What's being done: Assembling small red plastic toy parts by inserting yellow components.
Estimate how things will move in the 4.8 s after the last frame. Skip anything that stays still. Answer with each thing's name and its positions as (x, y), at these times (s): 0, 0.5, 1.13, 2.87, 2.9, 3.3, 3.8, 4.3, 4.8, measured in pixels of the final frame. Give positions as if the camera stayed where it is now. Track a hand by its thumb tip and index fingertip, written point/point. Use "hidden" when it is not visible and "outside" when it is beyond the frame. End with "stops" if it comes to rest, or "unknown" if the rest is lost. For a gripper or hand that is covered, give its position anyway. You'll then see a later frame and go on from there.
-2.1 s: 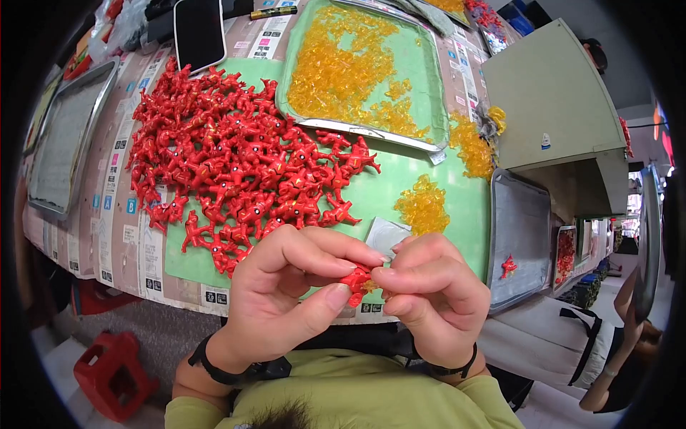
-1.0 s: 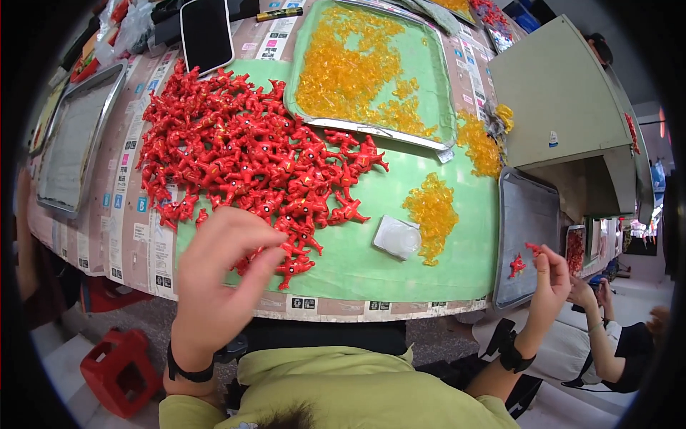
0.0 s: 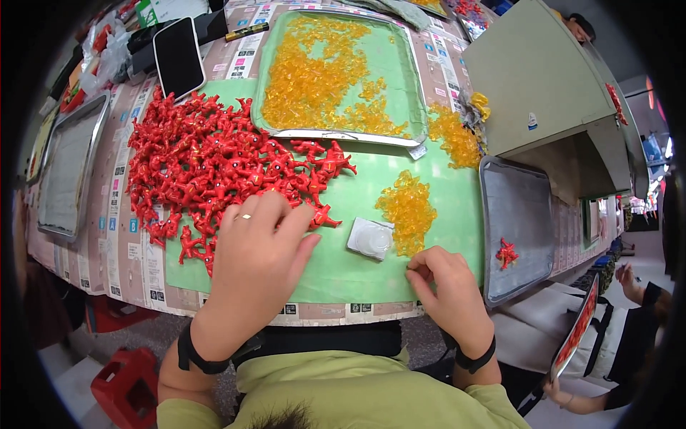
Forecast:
red plastic toy figure: hidden hidden (275, 253) (340, 283) (340, 283) (346, 289) (528, 247) (518, 249) (518, 249)
red plastic toy figure: (322, 218) (322, 218) (322, 218) (322, 218) (322, 218) (322, 218) (322, 218) (298, 243) (266, 278)
small translucent yellow insert: hidden hidden (404, 246) (349, 283) (349, 283) hidden hidden hidden hidden
left hand: (308, 237)/(303, 219) (321, 244)/(325, 234) (279, 260)/(260, 248) (319, 296)/(328, 268) (320, 296)/(330, 270) (329, 303)/(342, 281) (288, 227)/(300, 208) (311, 231)/(314, 219) (276, 293)/(272, 265)
right hand: (417, 277)/(419, 268) (429, 274)/(435, 265) (422, 258)/(416, 241) (347, 301)/(353, 281) (345, 300)/(352, 281) (345, 311)/(357, 296) (542, 249)/(540, 249) (447, 264)/(446, 254) (427, 260)/(432, 253)

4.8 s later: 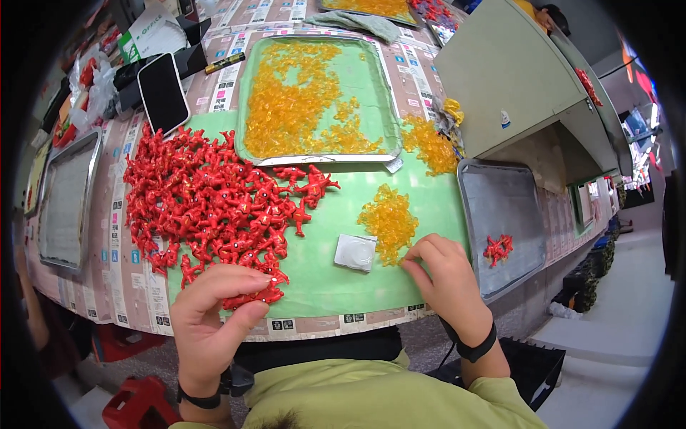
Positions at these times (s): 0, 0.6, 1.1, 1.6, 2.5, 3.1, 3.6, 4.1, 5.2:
red plastic toy figure: (258, 295) (277, 284) (267, 287) (286, 291) (283, 293) (294, 300) (315, 307) (325, 316) (499, 232)
small translucent yellow insert: hidden hidden (400, 266) (421, 260) (366, 247) (392, 258) (313, 310) (310, 317) hidden
left hand: (269, 308)/(262, 283) (281, 300)/(277, 263) (263, 296)/(267, 258) (278, 300)/(293, 269) (268, 298)/(288, 272) (280, 306)/(279, 283) (288, 320)/(286, 295) (297, 329)/(295, 317) (296, 217)/(291, 205)
right hand: (412, 266)/(416, 259) (404, 274)/(406, 267) (411, 272)/(414, 265) (428, 268)/(423, 254) (379, 250)/(379, 245) (394, 261)/(389, 251) (331, 319)/(317, 306) (324, 327)/(317, 323) (480, 253)/(481, 243)

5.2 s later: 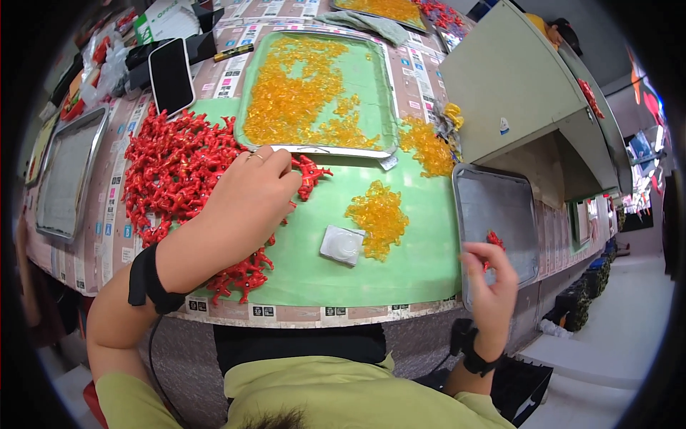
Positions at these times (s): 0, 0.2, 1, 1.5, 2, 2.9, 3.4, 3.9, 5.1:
red plastic toy figure: hidden hidden hidden (207, 243) (281, 309) (275, 281) (292, 288) (312, 299) (325, 310)
small translucent yellow insert: hidden hidden hidden (392, 254) (361, 254) (360, 252) (362, 282) (330, 307) (333, 319)
left hand: (288, 206)/(285, 194) (290, 210)/(288, 200) (287, 210)/(298, 205) (241, 259)/(235, 239) (279, 321)/(284, 301) (273, 293)/(282, 265) (277, 284)/(293, 267) (304, 311)/(300, 292) (316, 325)/(309, 326)
right hand: (470, 258)/(472, 248) (418, 241)/(417, 226) (426, 250)/(431, 235) (408, 265)/(403, 246) (379, 253)/(375, 243) (373, 253)/(372, 247) (377, 291)/(378, 274) (342, 317)/(338, 300) (339, 329)/(339, 325)

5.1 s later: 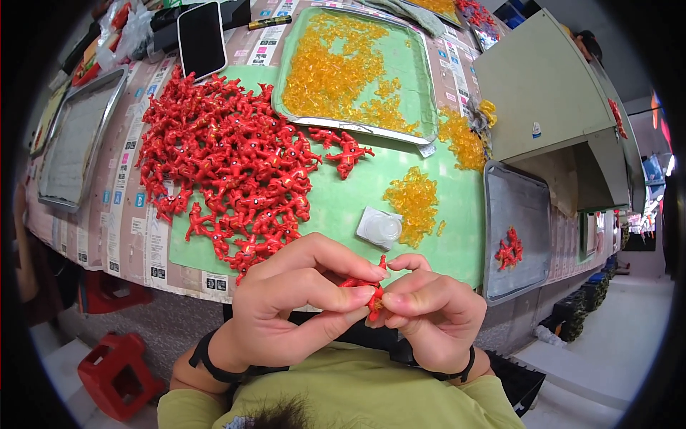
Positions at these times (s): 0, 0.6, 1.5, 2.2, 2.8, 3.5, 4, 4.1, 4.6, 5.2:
red plastic toy figure: (372, 294) (376, 306) (361, 290) (367, 294) (365, 287) (510, 232) (508, 222) (510, 220) stops
small translucent yellow insert: (379, 304) (384, 317) (374, 320) (376, 302) (377, 289) hidden hidden hidden hidden hidden
left hand: (362, 310)/(359, 311) (369, 322)/(370, 325) (361, 329)/(350, 314) (361, 313)/(357, 305) (358, 295)/(356, 272) (268, 235)/(272, 217) (150, 148)/(151, 129) (141, 117)/(144, 100) (117, 68)/(113, 59) (121, 60)/(117, 57)
right hand: (382, 315)/(389, 310) (390, 322)/(393, 322) (375, 334)/(385, 315) (373, 323)/(381, 319) (379, 316)/(387, 292) (516, 238)/(516, 237) (531, 226)/(533, 219) (524, 219)/(526, 214) (523, 233)/(518, 226) (529, 225)/(523, 221)

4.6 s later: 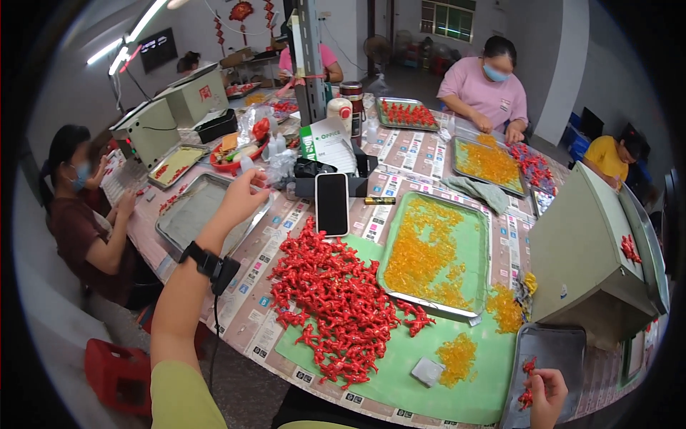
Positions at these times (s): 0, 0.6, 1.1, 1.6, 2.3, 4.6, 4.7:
white plastic glue bottle: (248, 166) (249, 164) (249, 163) (248, 160) (398, 302) (460, 370) (460, 370)
left hand: (268, 193)/(265, 181) (262, 172)/(257, 165) (261, 172)/(256, 173) (263, 169)/(259, 171) (378, 351)/(400, 331) unknown
right hand: (539, 377)/(537, 372) (546, 370)/(543, 368) (541, 358)/(538, 356) (542, 364)/(540, 361) (454, 350)/(464, 301) (480, 371)/(467, 361) (480, 370)/(467, 361)

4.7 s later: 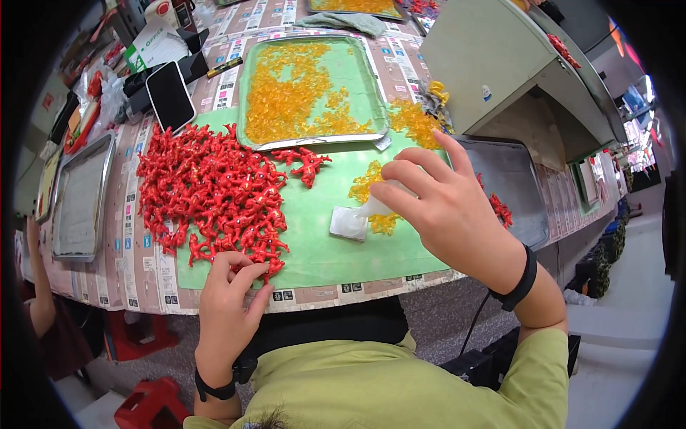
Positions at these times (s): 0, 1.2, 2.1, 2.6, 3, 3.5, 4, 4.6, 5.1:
white plastic glue bottle: (379, 205) (384, 204) (301, 134) (120, 112) (87, 123) (102, 120) hidden hidden hidden
left hand: (268, 291)/(263, 269) (260, 287)/(255, 268) (313, 165)/(298, 112) (122, 114)/(118, 101) (91, 122)/(84, 122) (109, 122)/(97, 122) (59, 150)/(57, 134) (246, 270)/(238, 250) (232, 252)/(227, 233)
right hand: (414, 200)/(389, 192) (410, 205)/(395, 190) (322, 145)/(314, 112) (334, 116)/(320, 47) (466, 174)/(455, 171) (481, 169)/(474, 170) (436, 228)/(434, 215) (425, 237)/(421, 213) (405, 233)/(402, 224)

